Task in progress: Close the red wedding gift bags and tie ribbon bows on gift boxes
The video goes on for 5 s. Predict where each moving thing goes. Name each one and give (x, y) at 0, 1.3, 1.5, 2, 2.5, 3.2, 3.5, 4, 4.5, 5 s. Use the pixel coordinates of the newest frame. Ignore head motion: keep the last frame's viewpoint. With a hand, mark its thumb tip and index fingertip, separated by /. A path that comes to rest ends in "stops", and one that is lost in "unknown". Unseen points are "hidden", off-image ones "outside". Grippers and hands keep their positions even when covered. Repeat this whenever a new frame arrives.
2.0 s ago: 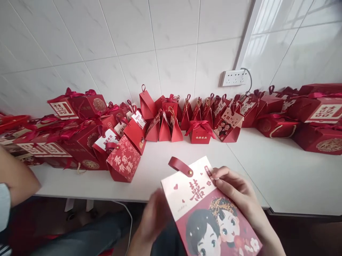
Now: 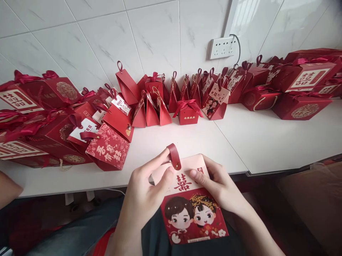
red and cream cartoon-couple gift bag with red strap: (190, 201) (218, 188) (225, 188) (249, 172) (246, 184) (252, 192) (252, 192) (291, 232) (300, 231) (279, 203)
left hand: (174, 166)/(169, 149) (216, 138)/(216, 137) (226, 145)/(222, 134) (265, 145)/(249, 133) (258, 139)/(244, 132) (250, 136)/(247, 128) (254, 137)/(250, 128) (272, 177)/(279, 143) (266, 194)/(336, 172) (269, 176)/(254, 168)
right hand: (189, 171)/(190, 175) (226, 159)/(215, 162) (235, 161)/(221, 162) (260, 159)/(252, 155) (260, 154)/(249, 152) (260, 153)/(249, 152) (261, 156)/(253, 155) (284, 181)/(291, 156) (290, 191)/(290, 198) (289, 179)/(289, 187)

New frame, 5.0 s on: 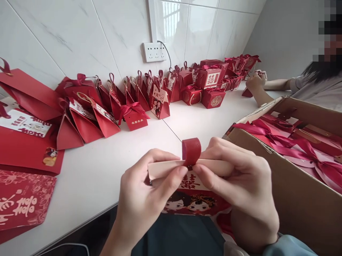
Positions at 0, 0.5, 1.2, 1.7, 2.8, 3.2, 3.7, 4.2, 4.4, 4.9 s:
red and cream cartoon-couple gift bag with red strap: (191, 188) (194, 202) (193, 193) (191, 188) (188, 193) (186, 194) (189, 198) (184, 194) (180, 195) (169, 190)
left hand: (185, 167)/(177, 163) (188, 180)/(189, 185) (183, 164)/(188, 168) (185, 153)/(183, 158) (183, 154)/(181, 162) (182, 150)/(178, 163) (179, 149)/(177, 156) (177, 157)/(175, 161) (174, 159)/(172, 164) (159, 153)/(157, 158)
right hand: (194, 165)/(194, 172) (194, 185)/(195, 190) (188, 170)/(205, 177) (188, 158)/(197, 163) (185, 162)/(197, 169) (184, 158)/(195, 166) (182, 164)/(192, 169) (179, 159)/(189, 166) (176, 162)/(183, 167) (179, 158)/(175, 159)

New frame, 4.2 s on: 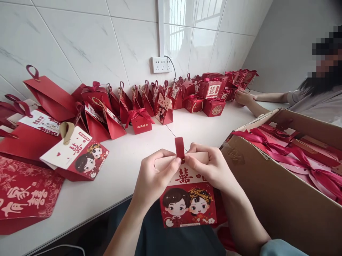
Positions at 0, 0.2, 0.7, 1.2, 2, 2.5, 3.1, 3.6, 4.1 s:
red and cream cartoon-couple gift bag with red strap: (186, 190) (183, 190) (173, 185) (173, 146) (173, 148) (158, 145) (175, 139) (179, 147) (171, 157)
left hand: (181, 156)/(179, 161) (179, 157)/(176, 163) (165, 152)/(163, 157) (134, 146)/(138, 134) (175, 177)/(144, 151) (144, 163)/(149, 152) (181, 163)/(161, 146) (191, 164)/(164, 147) (176, 183)/(181, 171)
right hand: (183, 158)/(192, 166) (180, 160)/(186, 166) (183, 156)/(179, 159) (193, 139)/(187, 139) (177, 151)/(176, 145) (195, 149)/(184, 145) (195, 141)/(187, 138) (186, 145)/(176, 147) (189, 156)/(192, 144)

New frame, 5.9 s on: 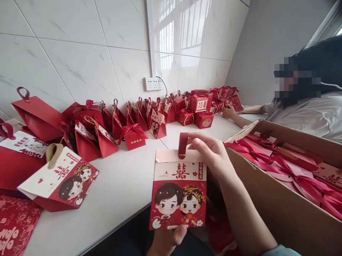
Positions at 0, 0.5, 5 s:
red and cream cartoon-couple gift bag with red strap: (179, 190) (175, 189) (161, 178)
left hand: (181, 223)/(183, 207) (175, 223)/(172, 196) (157, 208)/(151, 185)
right hand: (190, 139)/(181, 138) (193, 154)/(191, 164) (185, 156)/(181, 160)

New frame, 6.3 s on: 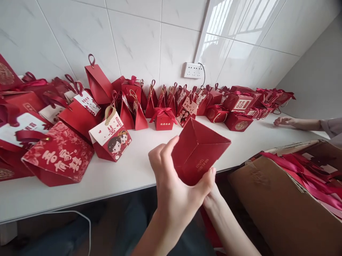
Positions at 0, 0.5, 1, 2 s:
red and cream cartoon-couple gift bag with red strap: (199, 151) (201, 157) (199, 159) (171, 161)
left hand: (209, 165)/(179, 136) (200, 174)/(190, 144) (200, 176)/(198, 145) (166, 183)/(143, 155)

